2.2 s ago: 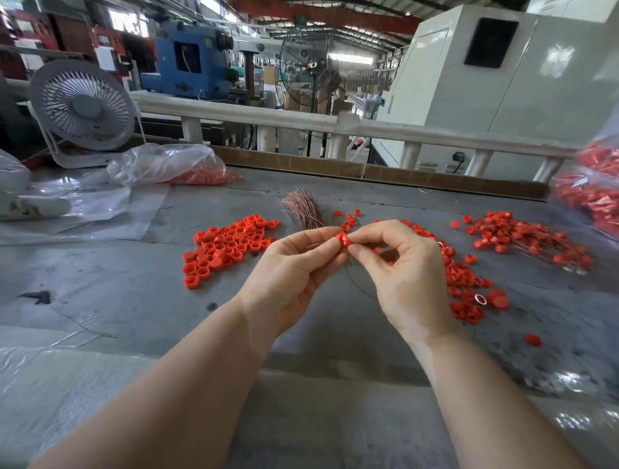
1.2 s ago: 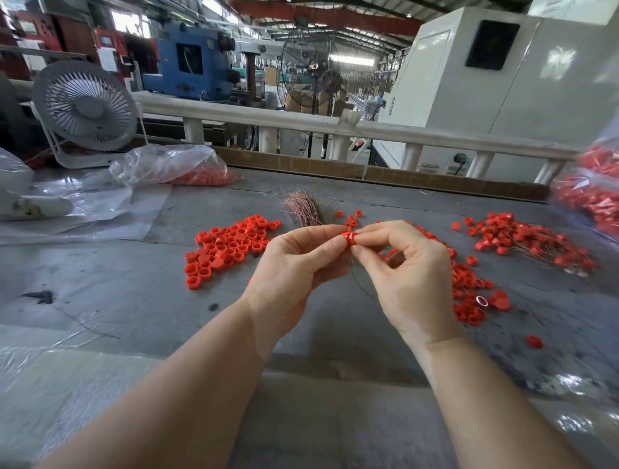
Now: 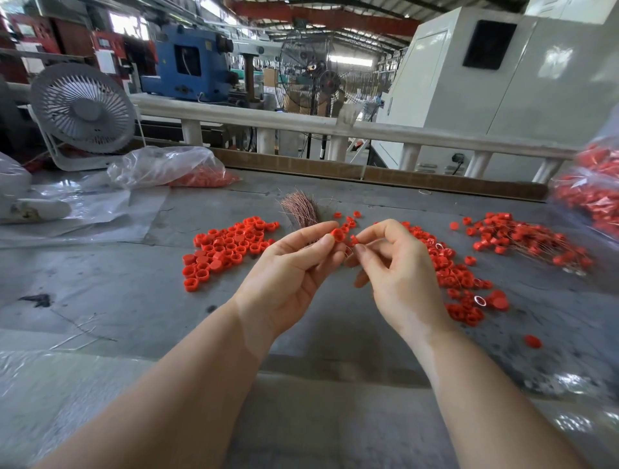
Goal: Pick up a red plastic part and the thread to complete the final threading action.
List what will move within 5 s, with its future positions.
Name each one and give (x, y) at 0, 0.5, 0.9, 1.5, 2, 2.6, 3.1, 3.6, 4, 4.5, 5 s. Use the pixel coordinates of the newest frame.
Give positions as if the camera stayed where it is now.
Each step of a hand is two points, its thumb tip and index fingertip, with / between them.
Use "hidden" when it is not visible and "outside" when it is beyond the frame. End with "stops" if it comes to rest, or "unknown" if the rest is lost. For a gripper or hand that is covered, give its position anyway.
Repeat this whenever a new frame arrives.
red plastic cap: (338, 235) (340, 238) (341, 238) (344, 239) (341, 234) (341, 233) (345, 233) (351, 236) (337, 228) (337, 226) (344, 229)
thin wire thread: (349, 254) (351, 254) (352, 255) (352, 260) (352, 260) (352, 260) (352, 262) (354, 268) (351, 259) (356, 250) (358, 268)
left hand: (333, 242)/(344, 229) (331, 243)/(347, 232) (335, 244)/(349, 232) (339, 251)/(350, 232) (337, 246)/(351, 227) (337, 243)/(351, 226) (339, 244)/(354, 227) (346, 242)/(359, 228) (335, 233)/(343, 221) (336, 234)/(348, 220) (341, 239)/(356, 225)
right hand: (354, 242)/(357, 246) (356, 242)/(357, 244) (355, 241)/(357, 244) (357, 240)/(361, 242) (356, 234)/(362, 237) (354, 236)/(358, 235) (357, 236)/(359, 236) (346, 250)/(350, 251) (358, 231)/(363, 232) (350, 243)/(352, 244) (347, 249)/(349, 249)

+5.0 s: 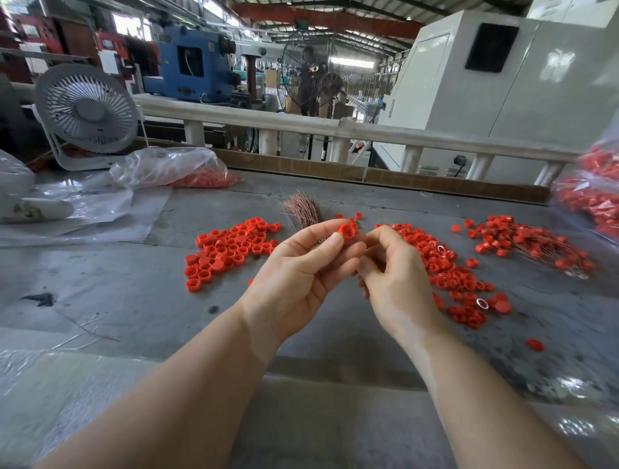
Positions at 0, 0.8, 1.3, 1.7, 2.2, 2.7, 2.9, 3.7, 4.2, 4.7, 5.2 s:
red plastic cap: (346, 231) (356, 239) (351, 236) (356, 242) (357, 244) (359, 245) (357, 243) (348, 239) (354, 242) (357, 242) (350, 237)
small red plastic plug: hidden (372, 238) (378, 238) (382, 237) (372, 244) (379, 242) (370, 242) (365, 244) (363, 246) (368, 235) (366, 234)
thin wire thread: (360, 270) (368, 249) (365, 249) (373, 247) (368, 252) (371, 251) (367, 252) (357, 256) (361, 259) (365, 256) (359, 252)
left hand: (343, 241)/(358, 227) (351, 245)/(362, 233) (347, 243)/(358, 231) (354, 246)/(362, 236) (351, 245)/(361, 235) (352, 253)/(365, 242) (351, 251)/(366, 240) (344, 245)/(359, 236) (349, 247)/(359, 234) (352, 249)/(367, 240) (345, 244)/(361, 232)
right hand: (349, 251)/(351, 251) (375, 242)/(373, 239) (359, 252)/(356, 249) (385, 241)/(381, 236) (378, 245)/(375, 244) (384, 240)/(381, 240) (374, 244)/(371, 245) (351, 255)/(351, 260) (365, 245)/(364, 251) (368, 238)/(372, 238) (358, 243)/(356, 243)

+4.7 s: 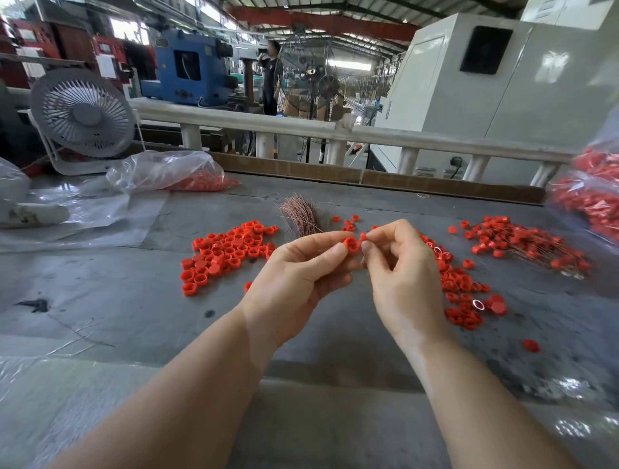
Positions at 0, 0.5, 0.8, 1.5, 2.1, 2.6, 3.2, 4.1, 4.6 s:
small red plastic plug: (364, 238) (361, 237) (360, 236) (356, 235) (348, 239) (348, 242) stops
thin wire thread: (361, 259) (354, 255) (356, 253) (349, 265) stops
left hand: (347, 252)/(362, 243) (340, 247)/(356, 235) (339, 246)/(355, 236) (340, 244)/(347, 234) (339, 244)/(347, 230) (340, 245)/(348, 232) stops
right hand: (363, 241)/(367, 241) (353, 246)/(352, 246) (350, 251)/(347, 254) (353, 237)/(358, 238) (347, 243)/(348, 242) (350, 246)/(347, 245) (347, 246)/(343, 244) stops

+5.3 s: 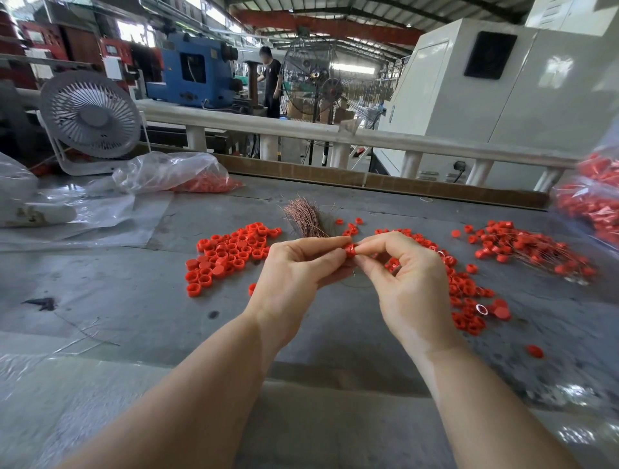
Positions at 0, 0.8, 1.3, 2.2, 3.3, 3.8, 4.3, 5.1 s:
red plastic cap: (349, 250) (349, 253) (350, 249) (350, 250) (356, 251) (363, 251) (360, 253) (347, 251)
thin wire thread: (354, 273) (353, 281) (354, 287) (352, 283) (350, 291) (351, 276) (349, 274) (356, 269)
left hand: (343, 253)/(354, 240) (345, 257)/(355, 245) (345, 254)/(357, 239) (346, 255)/(355, 241) (349, 252)/(362, 249) (350, 254)/(370, 251) (348, 253)/(368, 251) (344, 251)/(359, 242)
right hand: (353, 255)/(351, 253) (352, 259)/(351, 258) (350, 255)/(351, 251) (350, 257)/(346, 239) (348, 255)/(353, 251) (360, 255)/(363, 254) (360, 256)/(363, 260) (363, 249)/(364, 239)

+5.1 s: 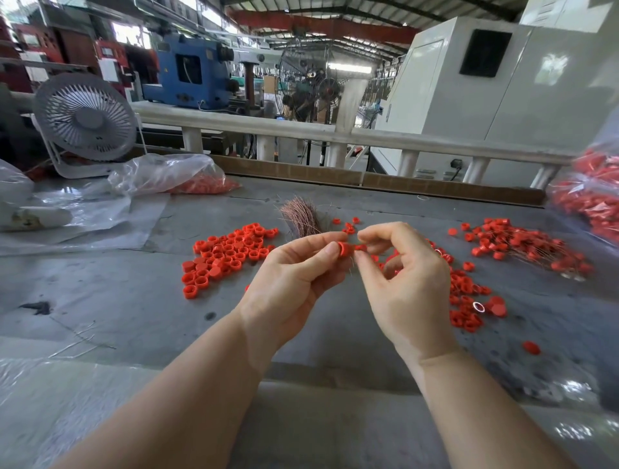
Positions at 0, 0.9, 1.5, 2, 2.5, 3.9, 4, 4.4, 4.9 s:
small red plastic plug: (360, 249) (356, 250) (343, 250) (346, 248) hidden hidden hidden hidden hidden
thin wire thread: (351, 268) (349, 265) (341, 268) (364, 255) (348, 265) (348, 264) (349, 265) (348, 266) (343, 254)
left hand: (339, 250)/(354, 241) (328, 242)/(349, 235) (335, 249)/(336, 240) (341, 251)/(345, 244) (340, 255)/(343, 247) (340, 248)/(349, 241) (338, 249)/(351, 244) (340, 257)/(347, 248) (343, 250)/(344, 246)
right hand: (358, 247)/(359, 238) (366, 245)/(358, 245) (339, 252)/(334, 248) (340, 250)/(338, 245) (344, 250)/(336, 243) (351, 240)/(345, 248) (350, 241)/(345, 249) (347, 245)/(341, 251) (344, 255)/(338, 243)

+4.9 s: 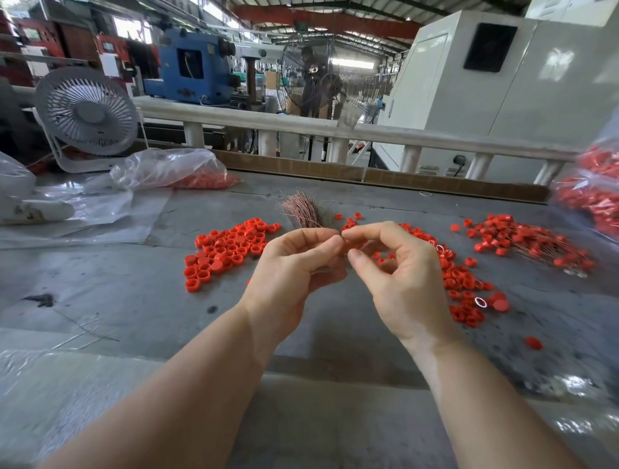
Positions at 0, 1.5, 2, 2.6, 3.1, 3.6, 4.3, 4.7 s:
thin wire thread: (344, 249) (351, 262) (351, 262) (360, 278) (358, 274) (350, 262) stops
left hand: (345, 244)/(346, 240) (349, 238)/(354, 230) (347, 240)/(353, 242) (349, 243)/(349, 216) (348, 245)/(349, 217) (351, 248)/(348, 216) (358, 247)/(354, 218) (360, 251)/(358, 238)
right hand: (346, 249)/(339, 237) (348, 234)/(346, 230) (346, 237)/(351, 239) (346, 237)/(352, 232) (346, 243)/(354, 242) (351, 245)/(354, 239) (354, 241)/(350, 227) (359, 249)/(350, 236)

